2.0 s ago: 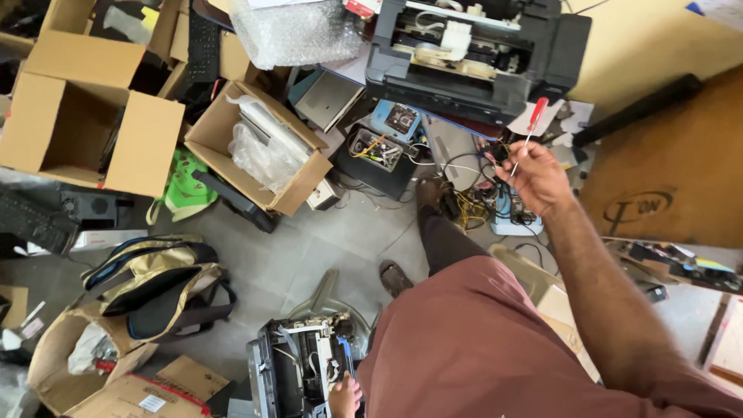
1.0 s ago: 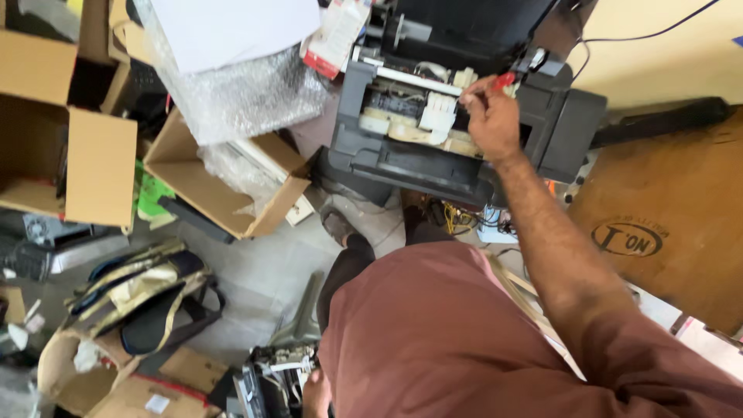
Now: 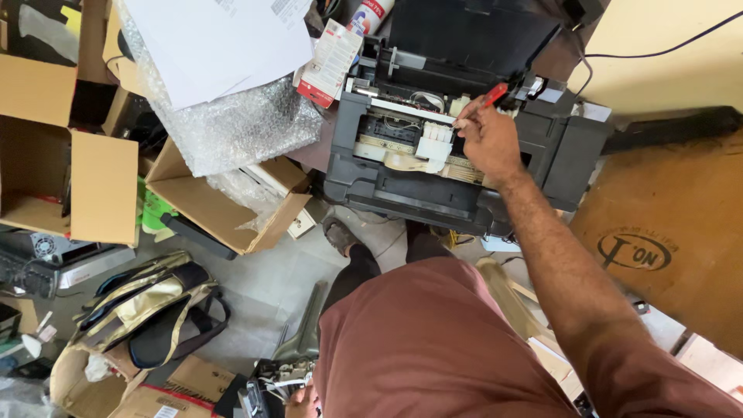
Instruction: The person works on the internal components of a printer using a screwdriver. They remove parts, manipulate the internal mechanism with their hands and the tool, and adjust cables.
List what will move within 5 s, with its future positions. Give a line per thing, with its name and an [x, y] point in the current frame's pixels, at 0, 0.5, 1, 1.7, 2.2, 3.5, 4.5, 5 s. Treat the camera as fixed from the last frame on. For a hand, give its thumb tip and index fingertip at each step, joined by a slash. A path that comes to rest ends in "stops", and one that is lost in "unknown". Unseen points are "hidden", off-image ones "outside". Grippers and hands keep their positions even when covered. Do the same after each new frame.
red-handled screwdriver: [483, 103] [491, 90] [485, 109] [483, 90] [478, 100] [469, 86] [490, 85] [480, 91]
left hand: [313, 360]/[319, 368] [296, 357]/[301, 359] [295, 368]/[301, 370] [299, 360]/[303, 363] [304, 368]/[308, 370] [327, 257]/[320, 254] [447, 143]/[446, 123] [452, 142]/[449, 117]
right hand: [464, 122]/[462, 117] [466, 118]/[468, 112] [464, 121]/[461, 119] [458, 114]/[460, 112] [458, 117]/[457, 115] [447, 112]/[449, 108] [462, 103]/[466, 98] [459, 108]/[460, 106]

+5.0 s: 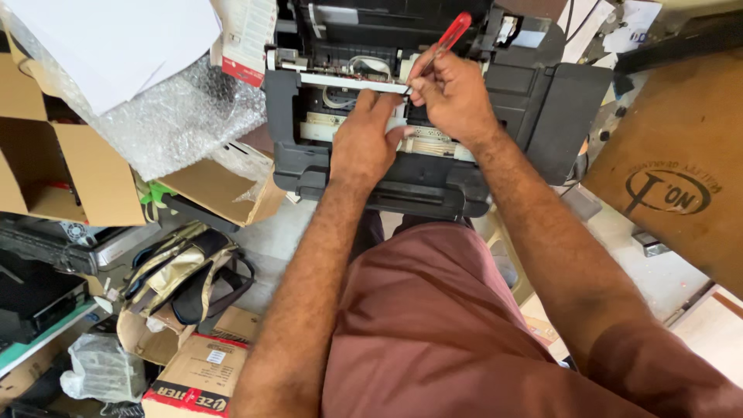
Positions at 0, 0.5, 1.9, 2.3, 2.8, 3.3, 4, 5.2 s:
red-handled screwdriver: [438, 50] [423, 54] [423, 63] [423, 55] [416, 52] [399, 45] [451, 55] [411, 61]
left hand: [410, 128]/[399, 99] [396, 135]/[381, 107] [389, 132]/[379, 109] [390, 129]/[383, 101] [397, 117]/[389, 89] [395, 117]/[384, 96] [362, 156]/[341, 135] [368, 127]/[359, 110]
right hand: [414, 78]/[413, 77] [411, 80]/[404, 79] [413, 82]/[402, 82] [406, 81]/[404, 81] [403, 80]/[399, 79] [389, 94]/[389, 92] [416, 82]/[414, 79] [386, 84]/[384, 82]

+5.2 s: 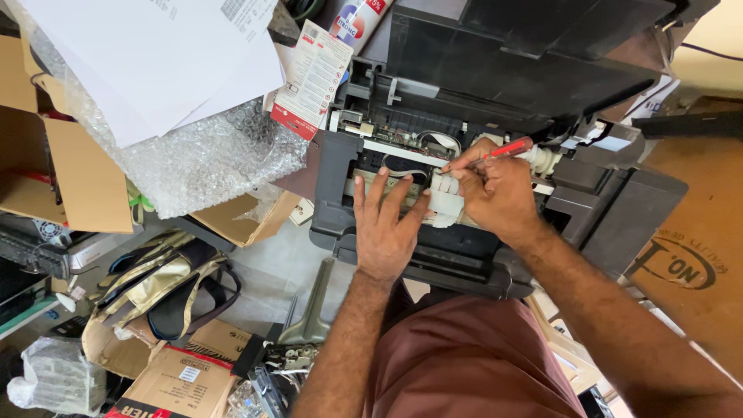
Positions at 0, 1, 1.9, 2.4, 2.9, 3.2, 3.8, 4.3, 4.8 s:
red-handled screwdriver: [489, 156] [484, 156] [479, 129] [481, 129] [485, 124] [509, 125] [429, 164] [428, 116] [424, 74]
left hand: [430, 211]/[426, 193] [429, 214]/[416, 198] [425, 213]/[416, 207] [423, 217]/[415, 209] [422, 217]/[413, 209] [421, 229]/[413, 222] [295, 359]/[292, 358] [339, 383]/[336, 381] [350, 391]/[348, 389]
right hand: [456, 171]/[457, 170] [457, 164]/[455, 164] [453, 156]/[450, 154] [452, 155]/[452, 154] [451, 151]/[454, 149] [470, 157]/[475, 148] [423, 179]/[436, 165] [422, 145]/[447, 125] [426, 103]/[447, 89]

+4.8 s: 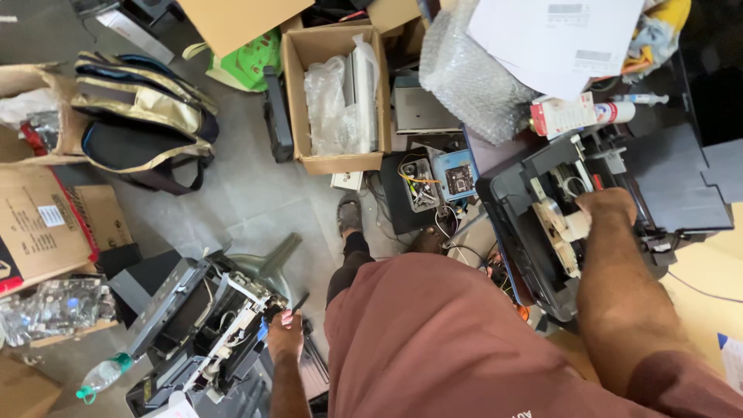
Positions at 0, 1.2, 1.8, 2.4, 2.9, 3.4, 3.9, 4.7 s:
red-handled screwdriver: [600, 189] [630, 263] [606, 246] [595, 240] [578, 247] [576, 233] [582, 220] [609, 311]
left hand: [298, 311]/[289, 309] [272, 259]/[264, 256] [316, 306]/[306, 302] [331, 323]/[328, 315] [299, 301]/[286, 297] [313, 317]/[300, 318] [305, 315]/[295, 316] [357, 224]/[352, 214]
right hand: [582, 202]/[597, 209] [617, 261]/[636, 257] [596, 253]/[607, 245] [594, 248]/[596, 239] [599, 242]/[597, 239] [591, 220]/[590, 218] [602, 213]/[596, 206] [593, 314]/[590, 306]

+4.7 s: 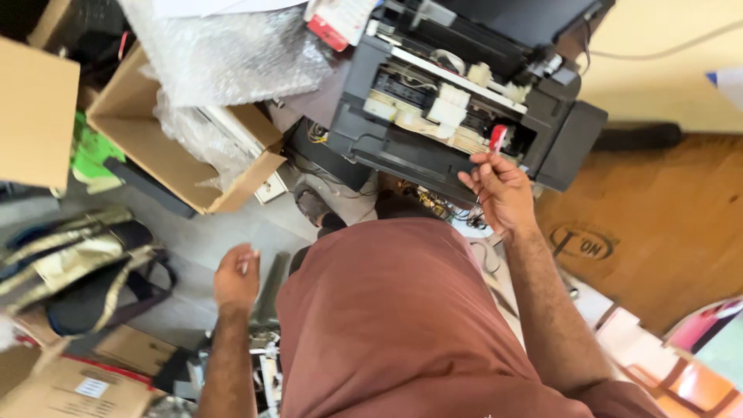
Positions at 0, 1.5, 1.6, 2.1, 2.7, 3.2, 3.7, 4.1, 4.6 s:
red-handled screwdriver: [492, 151] [499, 83] [501, 77] [504, 72] [507, 73] [500, 75] [500, 67] [499, 75] [497, 72]
left hand: [256, 255]/[247, 248] [453, 120]/[453, 95] stops
right hand: [483, 165]/[476, 160] [480, 82]/[488, 79] [483, 81]/[491, 77] [479, 81]/[489, 73] [484, 77]/[495, 70] [476, 80]/[486, 76] stops

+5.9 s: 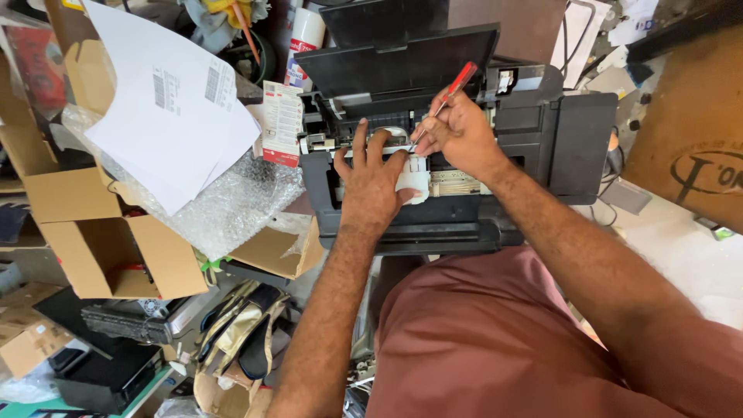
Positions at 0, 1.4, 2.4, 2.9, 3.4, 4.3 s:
red-handled screwdriver: [448, 94] [437, 109] [433, 131] [436, 149] [435, 155] [439, 151]
left hand: [417, 198]/[405, 156] [420, 195]/[408, 156] [430, 187]/[410, 159] [433, 188]/[409, 159] [424, 192]/[411, 158] [425, 188]/[411, 158]
right hand: [427, 120]/[433, 110] [424, 130]/[427, 119] [421, 146]/[426, 139] [424, 157]/[428, 156] stops

